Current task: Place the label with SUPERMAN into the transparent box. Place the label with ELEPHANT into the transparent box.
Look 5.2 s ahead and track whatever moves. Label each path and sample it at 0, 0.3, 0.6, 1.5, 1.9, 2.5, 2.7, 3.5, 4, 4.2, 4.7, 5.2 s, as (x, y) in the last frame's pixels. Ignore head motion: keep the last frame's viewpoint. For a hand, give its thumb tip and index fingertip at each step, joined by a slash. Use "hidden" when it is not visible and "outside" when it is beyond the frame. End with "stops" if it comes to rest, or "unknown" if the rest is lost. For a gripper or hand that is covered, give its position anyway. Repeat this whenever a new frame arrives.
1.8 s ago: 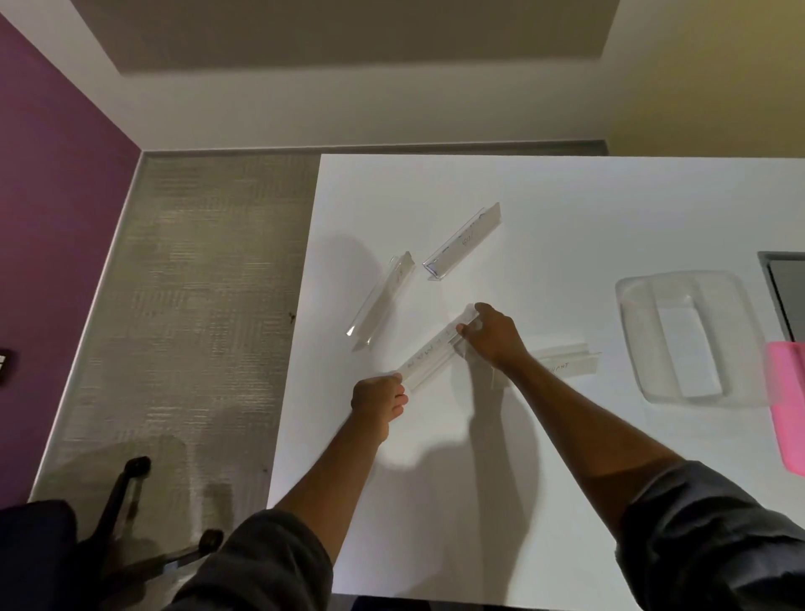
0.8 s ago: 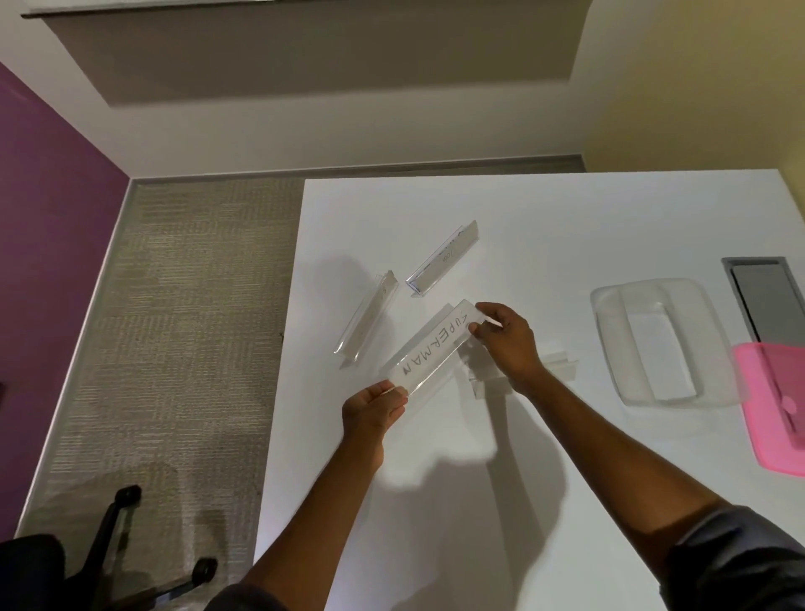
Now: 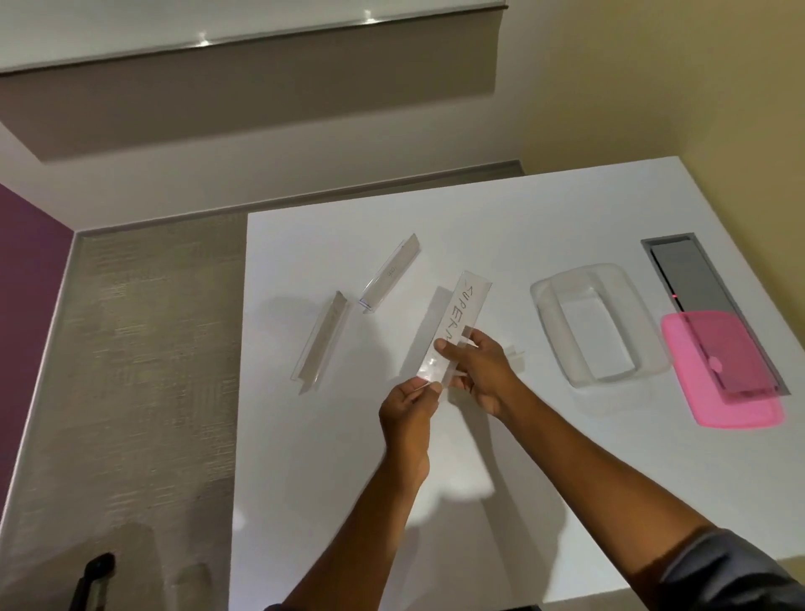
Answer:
SUPERMAN label in clear holder: (455, 328) (472, 321) (475, 340) (580, 319) (602, 317) (597, 326) (597, 328) (609, 321) stops
ELEPHANT label in clear holder: (511, 359) (511, 359) (511, 359) (511, 359) (511, 359) (511, 359) (511, 359) (511, 359) (511, 359) (511, 359) (458, 385) (464, 379)
left hand: (437, 392)/(435, 390) (423, 361)/(412, 348) (429, 318)/(436, 275) (540, 274)/(565, 273) (588, 274)/(610, 272) (588, 294)/(604, 288) (592, 295)/(604, 288) (601, 287)/(610, 272) (501, 321)/(497, 303) (474, 359)/(461, 338) (445, 398)/(440, 379) (434, 379)/(440, 361)
right hand: (437, 347)/(446, 331) (466, 343)/(472, 325) (491, 363)/(494, 347) (618, 361)/(619, 336) (621, 358)/(637, 345) (626, 362)/(627, 352) (624, 362)/(626, 351) (635, 344)/(641, 340) (552, 321)/(550, 305) (518, 348)/(514, 328) (511, 365)/(501, 354) (515, 369)/(503, 355)

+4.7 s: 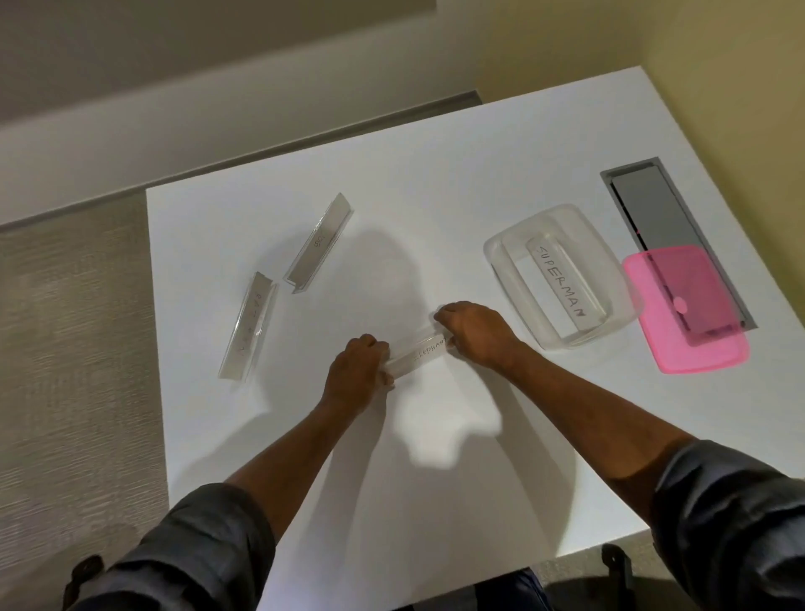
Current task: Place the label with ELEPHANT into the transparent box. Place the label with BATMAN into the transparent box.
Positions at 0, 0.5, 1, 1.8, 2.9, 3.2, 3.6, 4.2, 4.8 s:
ELEPHANT label in clear holder: (413, 357) (417, 351) (431, 318) (561, 276) (538, 293) (537, 296) (530, 293) stops
left hand: (388, 380)/(382, 358) (373, 361)/(380, 339) (368, 302)/(397, 287) (526, 223)/(556, 220) (520, 254)/(524, 252) (525, 254)/(535, 252) (543, 237)/(554, 229) (386, 293)/(393, 283) (221, 348)/(218, 344)
right hand: (457, 336)/(447, 323) (461, 339)/(448, 325) (479, 328)/(475, 303) (589, 312)/(600, 301) (567, 309)/(567, 299) (564, 311)/(568, 294) (571, 296)/(581, 292) (434, 291)/(445, 301) (282, 346)/(290, 349)

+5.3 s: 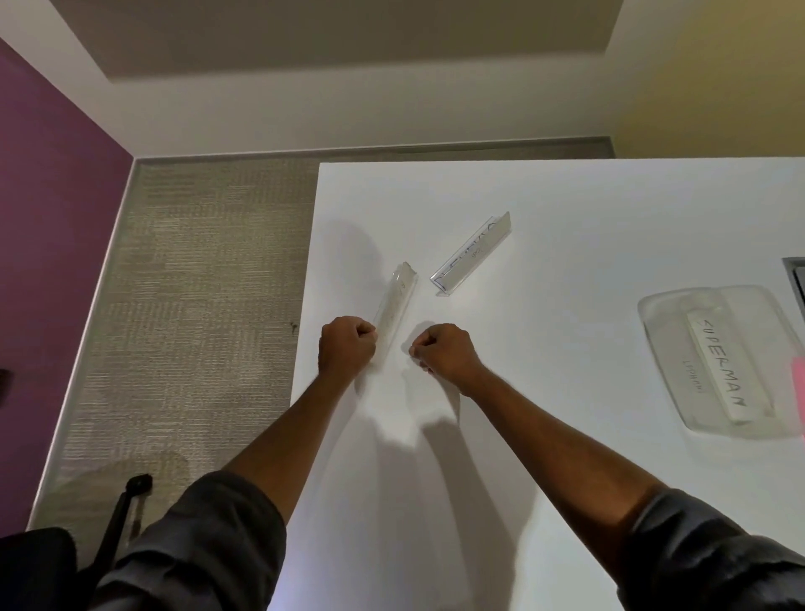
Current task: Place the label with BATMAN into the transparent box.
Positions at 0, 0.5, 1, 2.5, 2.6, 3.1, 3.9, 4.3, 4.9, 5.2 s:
BATMAN label in clear holder: (391, 312) (393, 302) (403, 300) (630, 362) (656, 364) (750, 354) (734, 361) (728, 362) (745, 360) (740, 357)
left hand: (368, 336)/(371, 342) (385, 336)/(385, 334) (411, 337)/(408, 334) (599, 350)/(602, 325) (620, 348)/(628, 325) (706, 308)/(737, 301) (714, 319)/(738, 311) (708, 324)/(727, 316) (734, 313)/(756, 308) (726, 293)/(738, 281)
right hand: (420, 354)/(427, 362) (404, 350)/(410, 353) (431, 345)/(435, 343) (725, 414)/(714, 393) (751, 417)/(741, 395) outside (786, 411)/(799, 413) (779, 409)/(787, 414) (783, 391)/(786, 392) (773, 371)/(753, 371)

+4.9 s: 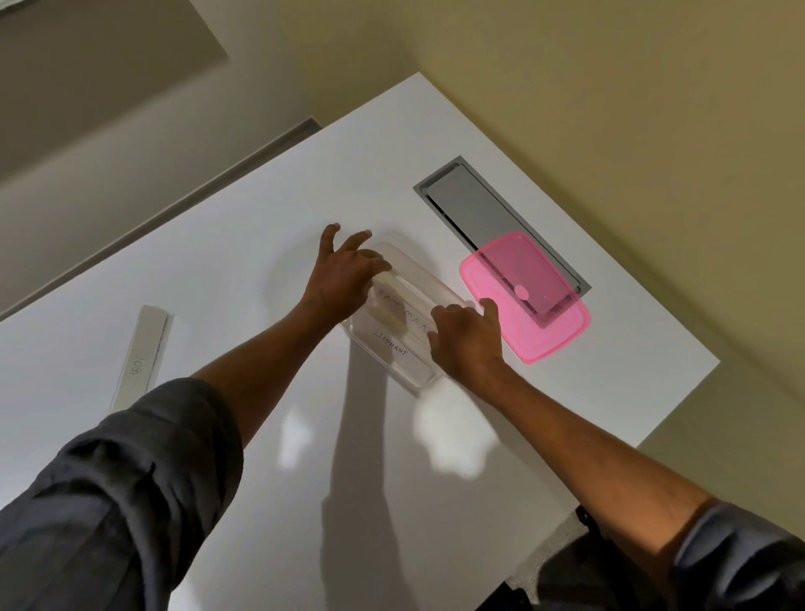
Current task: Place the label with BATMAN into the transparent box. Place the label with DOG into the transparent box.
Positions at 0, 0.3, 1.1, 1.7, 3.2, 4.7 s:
DOG label in clear holder: (141, 360) (141, 360) (145, 358) (148, 361) (196, 398) (396, 319)
left hand: (369, 280)/(382, 264) (325, 284)/(329, 267) (81, 435)/(89, 418) (108, 421)/(116, 421) (82, 413)/(96, 394) (339, 287)/(366, 275)
right hand: (432, 324)/(442, 318) (395, 326)/(391, 331) (191, 421)/(190, 418) (183, 421)/(182, 421) (232, 433)/(239, 420) (434, 351)/(443, 337)

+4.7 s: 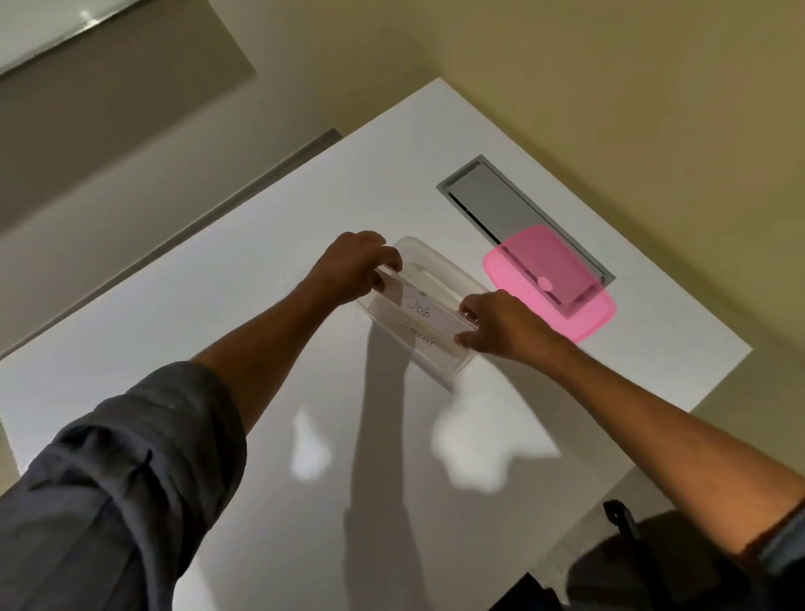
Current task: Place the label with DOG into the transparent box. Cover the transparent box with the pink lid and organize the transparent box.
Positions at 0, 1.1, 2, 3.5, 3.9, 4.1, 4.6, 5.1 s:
DOG label in clear holder: (424, 309) (411, 324) (419, 322) (419, 322) hidden hidden hidden hidden
pink plastic lid: (548, 286) (548, 286) (551, 279) (547, 258) (469, 271) (439, 283) (423, 304) (427, 306)
left hand: (370, 279)/(394, 267) (380, 307)/(395, 283) (557, 327)/(559, 311) (493, 285)/(499, 285) (420, 294)/(411, 295) (397, 307)/(385, 307) (385, 324)/(378, 328) (389, 324)/(379, 326)
right hand: (461, 339)/(470, 325) (438, 358)/(447, 331) (556, 335)/(561, 338) (672, 289)/(658, 274) (557, 282)/(551, 270) (519, 285)/(516, 276) (492, 293)/(490, 289) (500, 301)/(494, 301)

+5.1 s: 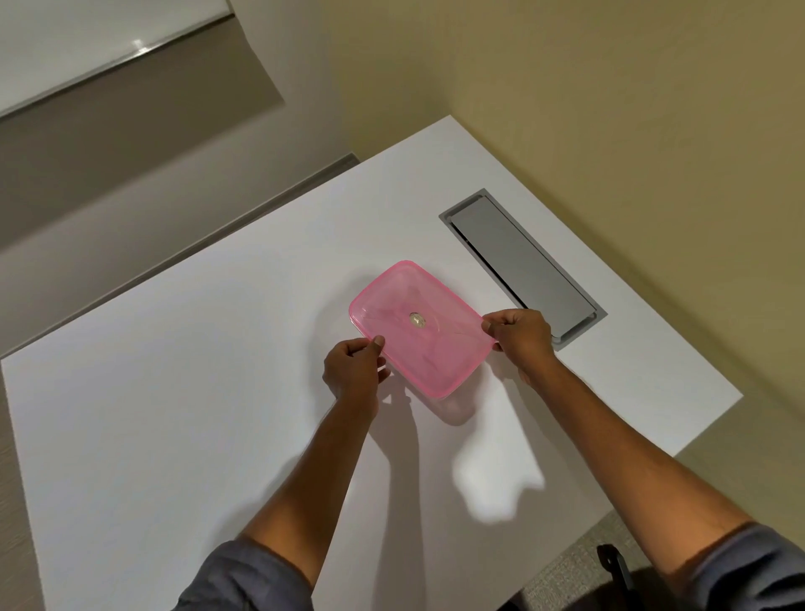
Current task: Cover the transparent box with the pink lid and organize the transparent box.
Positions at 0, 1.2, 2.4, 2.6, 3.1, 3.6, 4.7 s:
left hand: (379, 343)/(370, 345) (387, 353)/(384, 349) (386, 360)/(385, 352) (385, 361)/(383, 353) (387, 355)/(383, 350) (372, 323)/(366, 332) (359, 320)/(371, 351)
right hand: (489, 329)/(483, 329) (443, 379)/(444, 392) (425, 399)/(433, 402) (425, 401)/(430, 405) (484, 331)/(491, 343) (459, 300)/(470, 301) (434, 277)/(461, 295)

